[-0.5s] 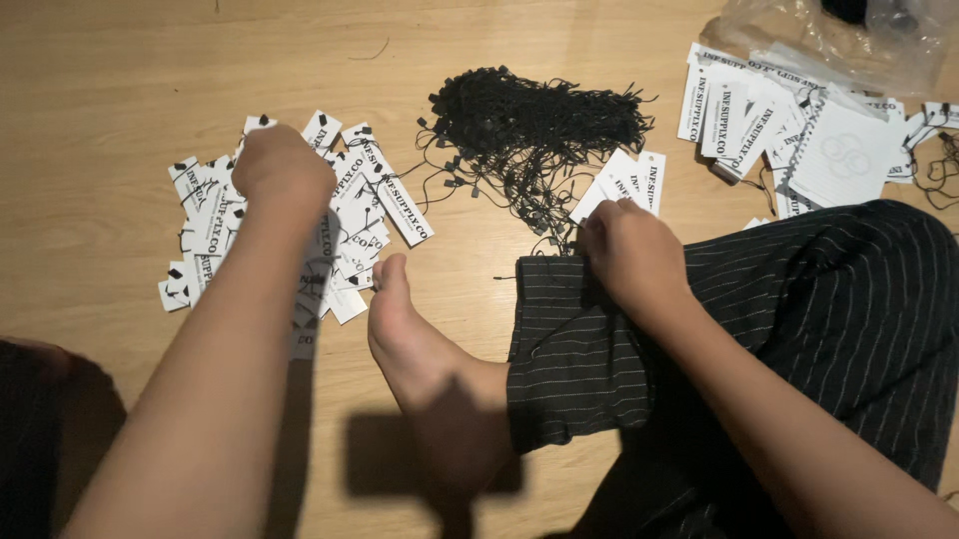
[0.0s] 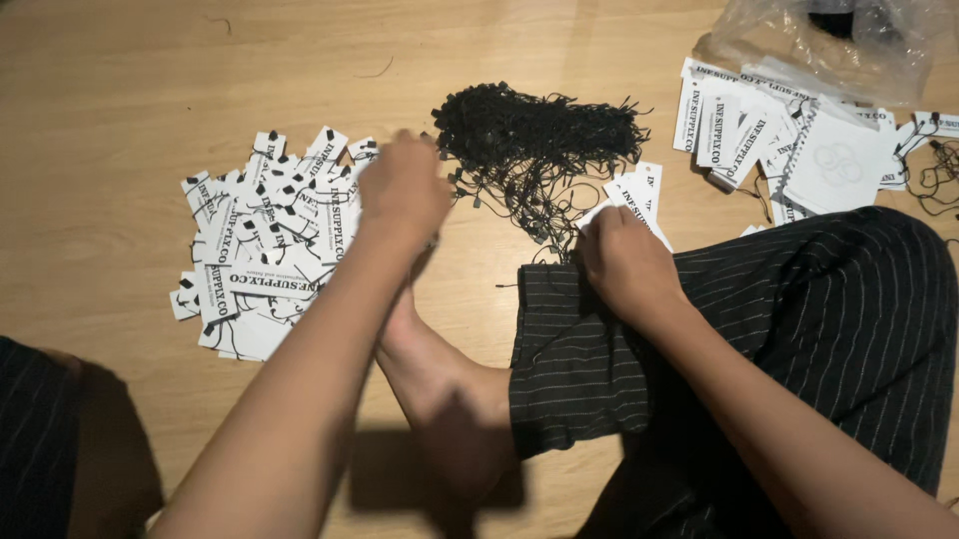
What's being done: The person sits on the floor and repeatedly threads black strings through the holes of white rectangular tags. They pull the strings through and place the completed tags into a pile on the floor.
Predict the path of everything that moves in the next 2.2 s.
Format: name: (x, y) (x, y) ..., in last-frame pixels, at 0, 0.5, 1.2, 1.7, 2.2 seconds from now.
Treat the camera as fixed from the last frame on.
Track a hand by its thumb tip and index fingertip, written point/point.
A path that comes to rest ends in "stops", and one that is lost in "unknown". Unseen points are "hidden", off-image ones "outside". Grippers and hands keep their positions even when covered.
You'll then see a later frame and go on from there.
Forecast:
black string with clasp: hidden (549, 253) (585, 207) (579, 208) (583, 177)
left hand: (430, 189)/(429, 170) (540, 261)/(534, 257) (602, 217)/(599, 193) (619, 222)/(617, 215) (561, 166)/(563, 176)
right hand: (588, 241)/(598, 238) (549, 276)/(567, 241) (592, 217)/(600, 194) (593, 204)/(596, 199) (629, 190)/(622, 197)

